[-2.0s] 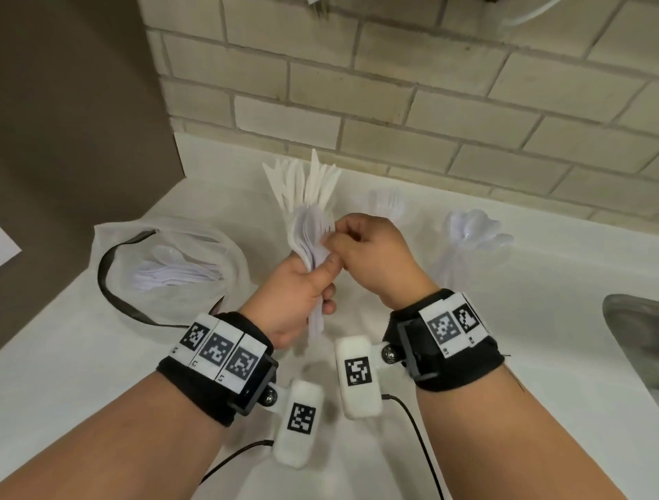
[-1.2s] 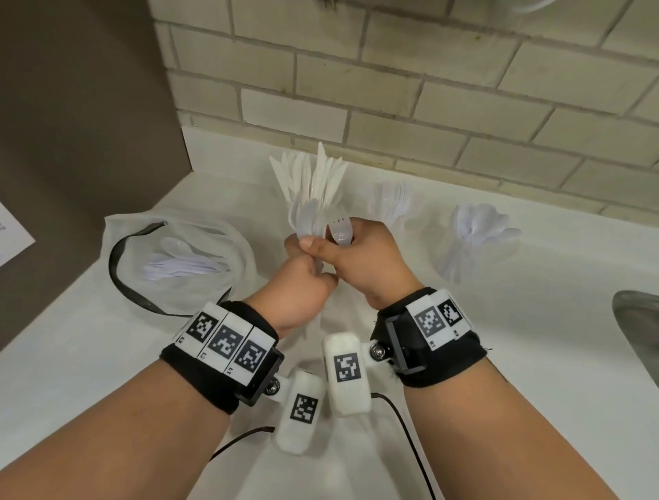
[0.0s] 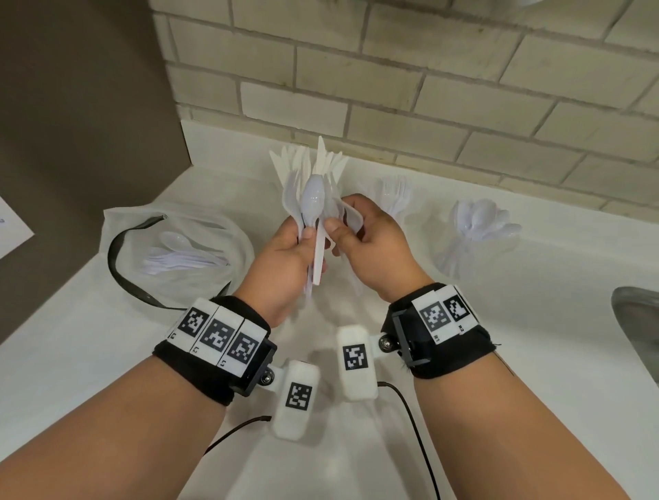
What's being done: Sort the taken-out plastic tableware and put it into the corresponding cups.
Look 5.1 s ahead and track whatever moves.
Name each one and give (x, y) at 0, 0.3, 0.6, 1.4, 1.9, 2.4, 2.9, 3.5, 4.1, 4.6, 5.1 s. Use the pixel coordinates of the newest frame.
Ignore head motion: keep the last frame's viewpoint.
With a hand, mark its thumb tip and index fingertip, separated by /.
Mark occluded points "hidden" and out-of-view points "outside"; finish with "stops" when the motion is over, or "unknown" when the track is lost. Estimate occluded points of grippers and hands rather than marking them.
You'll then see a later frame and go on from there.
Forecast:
translucent mesh bag with black zipper: (177, 257) (177, 257) (177, 257) (177, 257) (177, 257) (177, 257) (177, 257) (177, 257) (235, 259) (252, 271) (255, 281)
small bunch of plastic spoons: (308, 229) (300, 233) (299, 236) (306, 238) (295, 235) (302, 240) (353, 231) (512, 202) hidden hidden hidden
small bunch of plastic forks: (345, 225) (362, 228) (359, 212) (353, 226) (426, 162) (389, 210) (389, 210) (389, 210) hidden hidden hidden
large bunch of plastic spoons: (184, 256) (184, 256) (184, 256) (184, 256) (184, 256) (184, 256) (184, 256) (184, 256) (229, 257) (269, 262) (258, 278)
left hand: (314, 225)/(332, 219) (317, 232)/(328, 229) (325, 239)/(333, 243) (318, 234)/(333, 240) (304, 233)/(320, 240) (313, 235)/(328, 241) (340, 244)/(343, 225) (269, 299)/(238, 237) (267, 308)/(274, 255) (279, 327)/(271, 283) (240, 302)/(240, 254)
right hand: (328, 217)/(326, 210) (358, 210)/(355, 206) (332, 207)/(338, 208) (336, 219)/(335, 220) (402, 163)/(416, 145) (401, 176)/(414, 147) (366, 190)/(374, 212) (549, 178)/(542, 148) (369, 198)/(366, 181) (279, 274)/(289, 255) (271, 295)/(282, 278)

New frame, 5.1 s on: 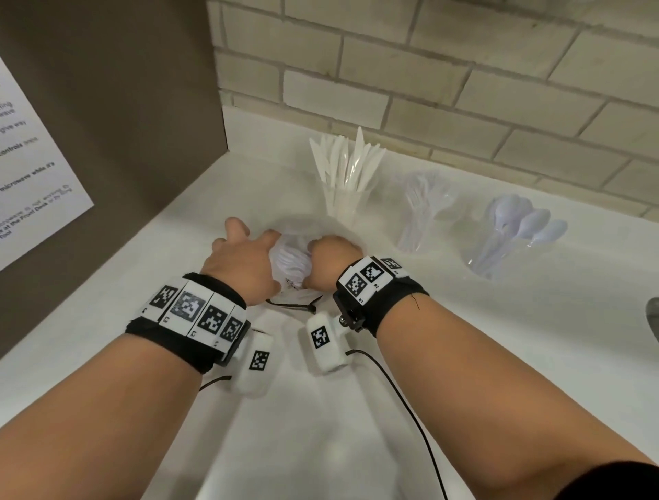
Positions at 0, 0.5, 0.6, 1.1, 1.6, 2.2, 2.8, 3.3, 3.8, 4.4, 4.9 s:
translucent mesh bag with black zipper: (293, 263) (294, 256) (294, 257) (289, 265) (289, 265) (302, 281) (303, 284) (289, 278) (295, 292) (288, 278) (278, 268)
large bunch of plastic spoons: (292, 262) (294, 266) (292, 266) (291, 271) (292, 260) (301, 252) (300, 264) (317, 244) (293, 259) (322, 233) (383, 176)
few white plastic knives: hidden hidden hidden hidden hidden hidden hidden hidden hidden (309, 258) (351, 202)
left hand: (277, 283)/(278, 237) (286, 297)/(287, 230) (289, 293)/(283, 229) (256, 277)/(264, 229) (245, 266)/(260, 225) (285, 257)/(297, 232) (273, 265)/(286, 234) (261, 264)/(266, 222) (279, 308)/(274, 241) (272, 294)/(267, 237) (255, 234)/(245, 203)
right hand: (305, 279)/(315, 264) (289, 290)/(307, 267) (294, 296)/(305, 274) (301, 276)/(312, 276) (307, 279)/(312, 271) (307, 275)/(296, 251) (309, 288)/(324, 287) (313, 267)/(310, 261) (308, 288)/(309, 268) (306, 263)/(307, 269) (345, 183)/(341, 181)

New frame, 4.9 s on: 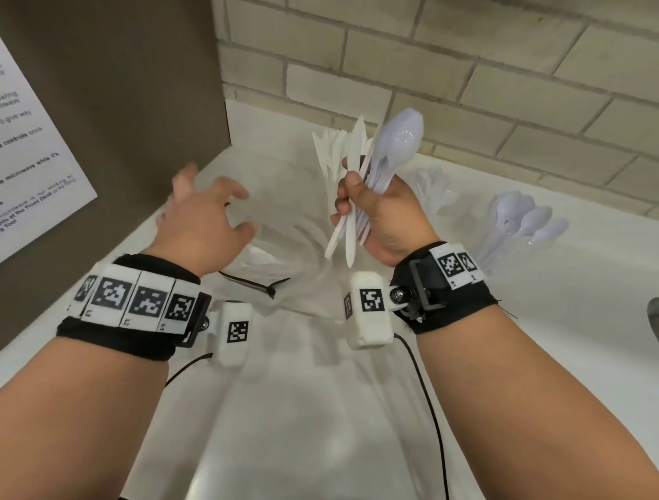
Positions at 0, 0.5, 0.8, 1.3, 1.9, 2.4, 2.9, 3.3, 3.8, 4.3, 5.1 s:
large bunch of plastic spoons: (383, 170) (333, 218) (400, 152) (345, 197) (318, 200) (288, 211) (313, 212) (310, 203) (273, 210) (271, 212) (341, 225)
few white plastic knives: (351, 196) (316, 249) (363, 173) (325, 184) (288, 196) (297, 211) (328, 226) (332, 221) (389, 162) (355, 145) hidden
left hand: (256, 227)/(246, 196) (363, 220)/(356, 208) (273, 168)/(333, 211) (315, 162)/(354, 197) (360, 227)/(343, 228) (324, 212)/(324, 211) (334, 210)/(336, 204) (333, 202)/(340, 198) (289, 200)/(294, 207) (287, 201)/(292, 210) (344, 217)/(352, 217)
right hand: (346, 177)/(342, 175) (299, 264)/(297, 253) (343, 171)/(352, 164) (304, 221)/(311, 228) (292, 288)/(320, 288) (298, 188)/(317, 194) (331, 190)/(341, 214) (327, 192)/(334, 206) (392, 144)/(387, 143) (352, 141)/(353, 146) (340, 203)/(339, 191)

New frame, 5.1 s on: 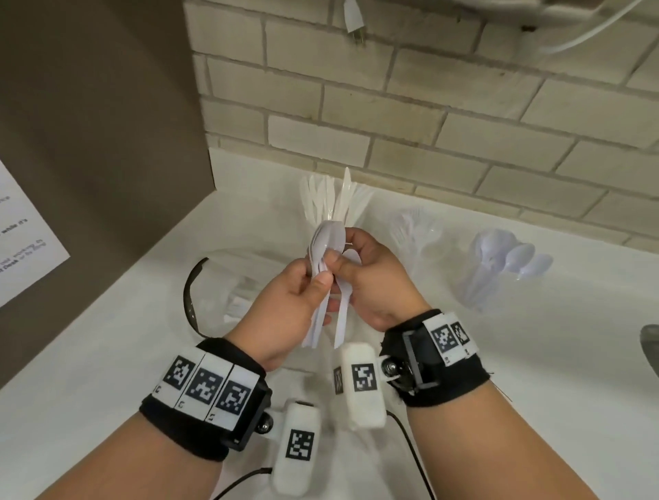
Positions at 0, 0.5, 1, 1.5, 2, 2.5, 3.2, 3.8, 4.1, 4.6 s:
large bunch of plastic spoons: (324, 276) (329, 282) (329, 285) (326, 286) (337, 286) (335, 280) (353, 284) (368, 286) (376, 282) (380, 287)
left hand: (326, 269)/(336, 267) (333, 272)/(340, 281) (333, 279)/(340, 274) (329, 281)/(338, 278) (339, 287)/(339, 281) (320, 268)/(344, 271) (376, 293)/(366, 268) (379, 310)/(364, 281) (382, 312)/(368, 297) (387, 326)/(379, 322)
right hand: (323, 254)/(321, 241) (339, 256)/(329, 236) (354, 257)/(340, 239) (342, 241)/(343, 246) (330, 249)/(332, 253) (347, 254)/(341, 238) (364, 238)/(344, 241) (366, 254)/(386, 219) (397, 226)/(382, 218) (370, 264)/(383, 243)

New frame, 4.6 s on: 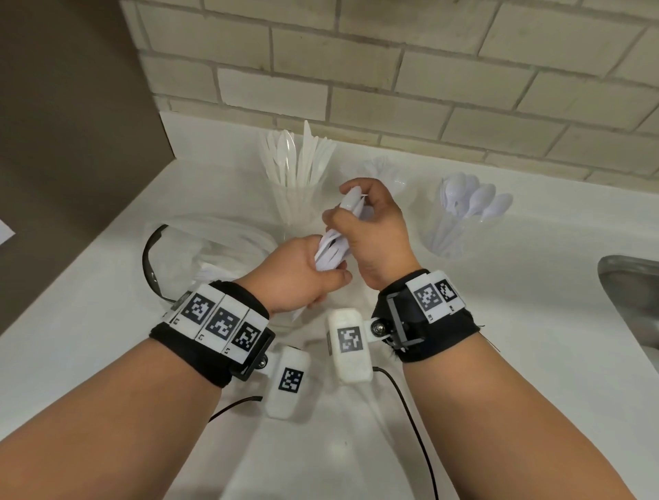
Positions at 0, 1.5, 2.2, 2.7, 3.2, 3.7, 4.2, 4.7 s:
translucent mesh bag with black zipper: (211, 260) (241, 274) (253, 281) (236, 291) (236, 289) (234, 295) (209, 272) (186, 254)
large bunch of plastic spoons: (338, 235) (480, 176) (462, 211) stops
large bunch of plastic forks: hidden (256, 268) (256, 268) (247, 298) (240, 300) (248, 291) (306, 192) (309, 213)
bunch of white plastic knives: hidden hidden hidden hidden hidden hidden (306, 205) (305, 234)
left hand: (349, 273)/(340, 269) (254, 307)/(254, 300) (266, 352)/(287, 276) (226, 377)/(251, 325) (227, 358)/(253, 310) (211, 334)/(239, 310) (159, 302)/(190, 297) (171, 244)/(187, 215)
right hand: (326, 213)/(338, 191) (485, 169)/(477, 148) (391, 185)/(380, 177) (248, 330)/(264, 274) (263, 318)/(270, 305) (267, 313)/(270, 304) (295, 183)/(291, 189) (299, 198)/(294, 204)

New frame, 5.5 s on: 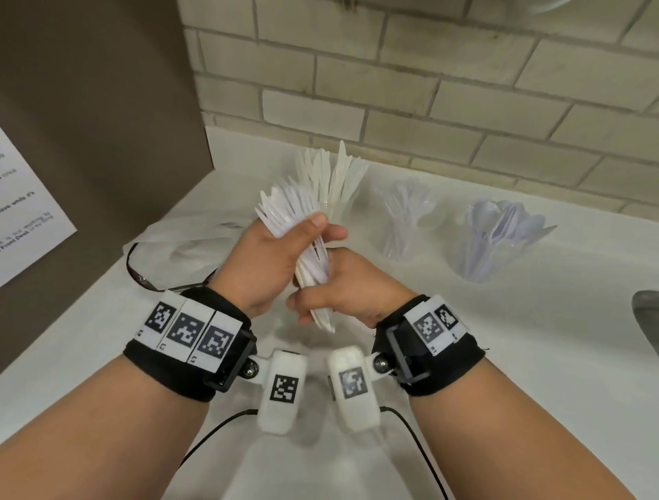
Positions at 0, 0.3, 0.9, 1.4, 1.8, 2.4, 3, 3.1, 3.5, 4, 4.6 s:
large bunch of plastic forks: (301, 239) (302, 226) (287, 244) (297, 258) (301, 263) (307, 248) (310, 238) (314, 241) (273, 221) (251, 233) (250, 234)
bunch of white plastic knives: (299, 253) (295, 228) (296, 254) (318, 263) (322, 269) (325, 253) (353, 205) (381, 184) (344, 221) (372, 148) (322, 180)
left hand: (324, 216)/(335, 222) (336, 236)/(328, 224) (307, 207)/(329, 234) (312, 222)/(337, 251) (329, 247)/(344, 267) (333, 247)/(337, 247) (331, 252)/(337, 261) (332, 258)/(340, 263) (298, 221)/(314, 221) (271, 227)/(287, 231) (266, 228)/(284, 250)
right hand: (290, 299)/(295, 288) (292, 306)/(319, 291) (310, 235)/(318, 209) (309, 215)/(316, 229) (313, 206)/(319, 233) (321, 212)/(322, 233) (354, 178)/(341, 198) (387, 156)/(367, 170) (313, 230)/(326, 242) (354, 154)/(349, 160) (325, 154)/(333, 139)

